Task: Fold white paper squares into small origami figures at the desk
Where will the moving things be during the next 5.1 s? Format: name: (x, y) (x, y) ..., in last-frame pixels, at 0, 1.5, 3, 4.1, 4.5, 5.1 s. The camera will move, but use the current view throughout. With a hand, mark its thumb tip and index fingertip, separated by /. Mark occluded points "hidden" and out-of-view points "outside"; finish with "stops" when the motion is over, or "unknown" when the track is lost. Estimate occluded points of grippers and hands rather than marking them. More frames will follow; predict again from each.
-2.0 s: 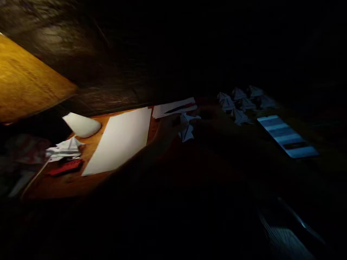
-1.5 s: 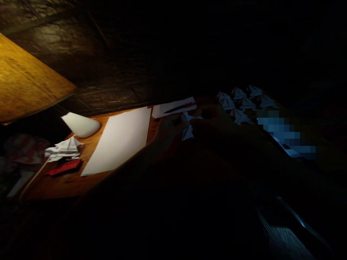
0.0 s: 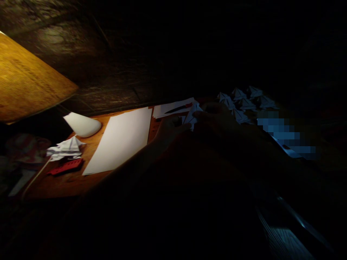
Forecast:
white paper origami figure: (192, 116) (191, 116) (193, 123) (193, 125) (189, 118) (189, 115)
left hand: (193, 123)/(191, 121) (190, 121)/(183, 126) (194, 125)/(185, 130) (193, 127)/(186, 130) (187, 122)/(182, 126) (185, 119)/(179, 123)
right hand: (194, 113)/(200, 116) (193, 115)/(201, 119) (193, 118)/(196, 116) (195, 113)/(200, 115) (190, 118)/(192, 122) (189, 120)/(200, 123)

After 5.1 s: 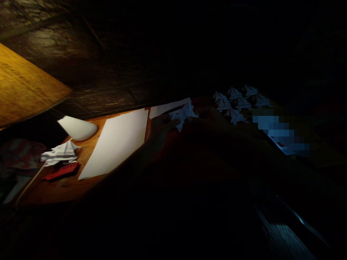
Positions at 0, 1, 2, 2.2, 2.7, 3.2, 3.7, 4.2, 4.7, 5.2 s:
white paper origami figure: (184, 116) (183, 122) (188, 127) (188, 131) stops
left hand: (181, 120)/(175, 124) (183, 122)/(180, 123) (182, 127)/(188, 124) (185, 135)/(195, 130) (185, 138)/(192, 137) (185, 138)/(191, 139) (184, 136)/(192, 137) (182, 137)/(191, 138) stops
right hand: (184, 121)/(196, 123) (185, 117)/(188, 120) (194, 124)/(194, 119) (193, 124)/(192, 120) (193, 129)/(186, 126) (193, 130)/(185, 127) (193, 129)/(185, 127) (193, 130)/(185, 127) stops

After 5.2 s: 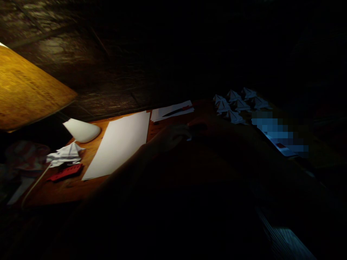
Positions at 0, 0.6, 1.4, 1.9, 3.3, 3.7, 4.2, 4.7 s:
left hand: (182, 137)/(190, 140) (180, 138)/(190, 141) (189, 140)/(194, 138) (187, 140)/(191, 137) (182, 134)/(186, 130) (183, 136)/(188, 131) (182, 137)/(188, 128) (182, 136)/(186, 129)
right hand: (195, 134)/(186, 129) (195, 134)/(185, 129) (195, 133)/(188, 128) (193, 130)/(191, 124) (195, 131)/(192, 128) (197, 130)/(194, 126) (201, 128)/(195, 127) (200, 127)/(194, 126)

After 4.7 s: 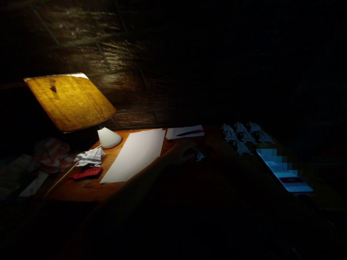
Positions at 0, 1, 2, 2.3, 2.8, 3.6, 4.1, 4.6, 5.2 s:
white paper origami figure: (200, 155) (198, 152) (199, 145) (197, 145) (198, 134) (197, 139) (197, 139) (196, 139) (200, 141)
left hand: (193, 156)/(197, 150) (190, 153)/(194, 144) (196, 146)/(196, 144) (194, 146)/(195, 142) (193, 142)/(193, 141) (199, 146)/(196, 143) stops
right hand: (210, 150)/(204, 149) (203, 155)/(200, 147) (204, 146)/(200, 144) (203, 146)/(199, 143) (205, 147)/(199, 141) (202, 146)/(201, 143) (202, 149)/(202, 147) (200, 149)/(200, 145) (201, 148)/(206, 148)

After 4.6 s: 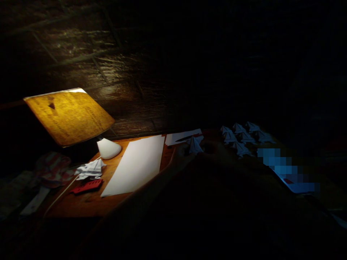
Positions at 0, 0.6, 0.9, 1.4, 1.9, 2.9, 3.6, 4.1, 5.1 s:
white paper origami figure: (195, 144) (199, 146) (200, 148) (199, 151) (197, 151) (202, 159) (197, 143) stops
right hand: (199, 154)/(199, 150) (201, 153)/(205, 153) (200, 153)/(205, 153) (200, 153)/(202, 153) (200, 153)/(201, 153) (205, 153)/(201, 150) (202, 150)/(203, 141) (203, 151)/(200, 145) (204, 151)/(199, 147)

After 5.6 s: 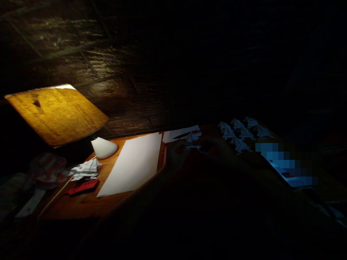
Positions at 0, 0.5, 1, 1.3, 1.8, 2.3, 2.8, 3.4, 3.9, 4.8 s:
white paper origami figure: (191, 141) (189, 148) (193, 154) stops
left hand: (191, 148)/(191, 147) (192, 151)/(193, 151) (192, 162)/(196, 161) (192, 162)/(196, 160) (192, 161)/(194, 163) (191, 159)/(195, 161) (191, 157)/(191, 160) (191, 159)/(192, 159) (193, 162)/(193, 161) (193, 162)/(194, 162)
right hand: (199, 152)/(194, 144) (204, 152)/(200, 148) (200, 159)/(202, 157) (201, 160)/(204, 158) (200, 160)/(201, 158) (203, 156)/(201, 156) (203, 155)/(199, 156) (201, 157)/(198, 157) (201, 160)/(201, 157) (201, 161)/(198, 158)

